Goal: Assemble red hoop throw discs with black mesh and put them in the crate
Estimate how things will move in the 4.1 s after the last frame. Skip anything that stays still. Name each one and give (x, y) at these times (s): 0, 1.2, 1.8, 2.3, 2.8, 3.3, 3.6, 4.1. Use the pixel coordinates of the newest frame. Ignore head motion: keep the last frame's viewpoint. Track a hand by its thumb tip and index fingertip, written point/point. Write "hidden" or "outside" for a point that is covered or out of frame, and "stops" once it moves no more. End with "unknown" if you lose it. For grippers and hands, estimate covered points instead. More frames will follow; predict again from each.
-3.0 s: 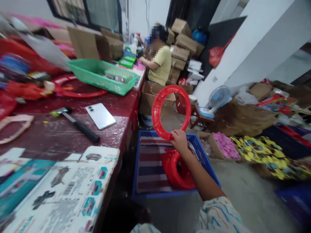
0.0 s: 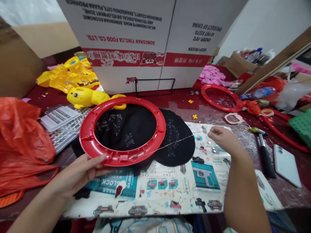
red plastic hoop with thin wire: (123, 131) (127, 134) stops
left hand: (106, 154)/(104, 154) (148, 160)/(147, 155) (146, 167)/(148, 155) (144, 157)/(144, 159) (144, 159)/(145, 161) (143, 159)/(144, 162) (144, 160)/(146, 160) (146, 159)/(145, 159)
right hand: (203, 131)/(211, 137) (155, 149)/(153, 150) (154, 154)/(155, 157) (151, 151)/(152, 154) (151, 152)/(153, 155) (151, 153)/(157, 160) (154, 154)/(157, 160) (158, 150)/(157, 154)

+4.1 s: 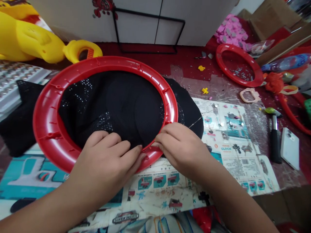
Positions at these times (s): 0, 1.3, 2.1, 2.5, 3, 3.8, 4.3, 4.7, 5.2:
red plastic hoop with thin wire: (106, 116) (108, 117) (110, 119) (107, 122) (109, 126) (129, 112) (122, 112) stops
left hand: (141, 153)/(138, 150) (148, 149)/(142, 154) (141, 158)/(141, 154) (139, 155)/(142, 150) (138, 162)/(138, 164) (149, 148)/(150, 143) (146, 147)/(139, 153) (142, 147)/(136, 152) (142, 147)/(134, 153)
right hand: (158, 140)/(156, 144) (155, 140)/(160, 145) (159, 140)/(161, 146) (159, 144)/(161, 149) (158, 145)/(161, 149) (161, 141)/(164, 147) (166, 137)/(168, 144) (164, 139)/(172, 150) (166, 140)/(166, 145)

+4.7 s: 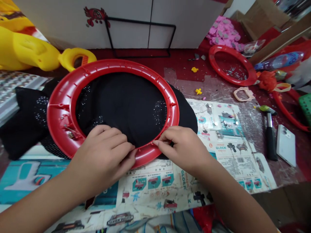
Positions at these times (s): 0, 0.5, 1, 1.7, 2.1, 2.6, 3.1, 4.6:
left hand: (134, 148)/(130, 153) (134, 148)/(127, 154) (135, 146)/(128, 153) (138, 147)/(140, 146) (135, 145)/(133, 151) (138, 153)/(140, 146) (133, 149)/(134, 154) (129, 151)/(136, 152)
right hand: (156, 139)/(165, 150) (157, 140)/(158, 145) (156, 141)/(155, 145) (151, 143)/(158, 150) (159, 136)/(157, 140) (154, 140)/(158, 147) (163, 134)/(163, 139) (154, 143)/(155, 147)

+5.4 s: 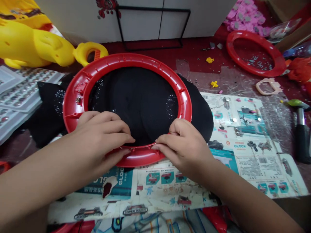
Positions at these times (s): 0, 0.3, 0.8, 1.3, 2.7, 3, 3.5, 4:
red plastic hoop with thin wire: (127, 110) (128, 109) (127, 108) (125, 109) (122, 112) stops
left hand: (129, 144)/(134, 145) (128, 140)/(129, 148) (129, 138)/(126, 147) (142, 145)/(142, 149) (146, 148)/(147, 149) (148, 144)/(146, 149) (148, 143)/(143, 149) (149, 143)/(143, 150)
right hand: (157, 139)/(159, 144) (157, 140)/(158, 144) (158, 141)/(158, 147) (157, 140)/(157, 143) (164, 141)/(165, 145) (164, 140)/(165, 144) (168, 136)/(166, 137) (170, 135)/(171, 141)

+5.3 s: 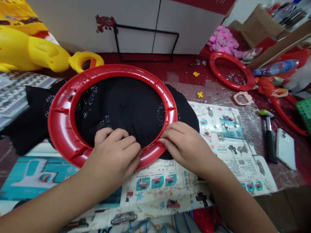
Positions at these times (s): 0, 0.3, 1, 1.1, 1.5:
left hand: (139, 147)/(135, 156) (133, 146)/(135, 153) (137, 144)/(135, 153) (136, 145)/(135, 153) (132, 144)/(136, 151)
right hand: (162, 137)/(160, 141) (161, 136)/(163, 141) (162, 138)/(160, 142) (160, 137)/(159, 140) (158, 139)/(159, 148)

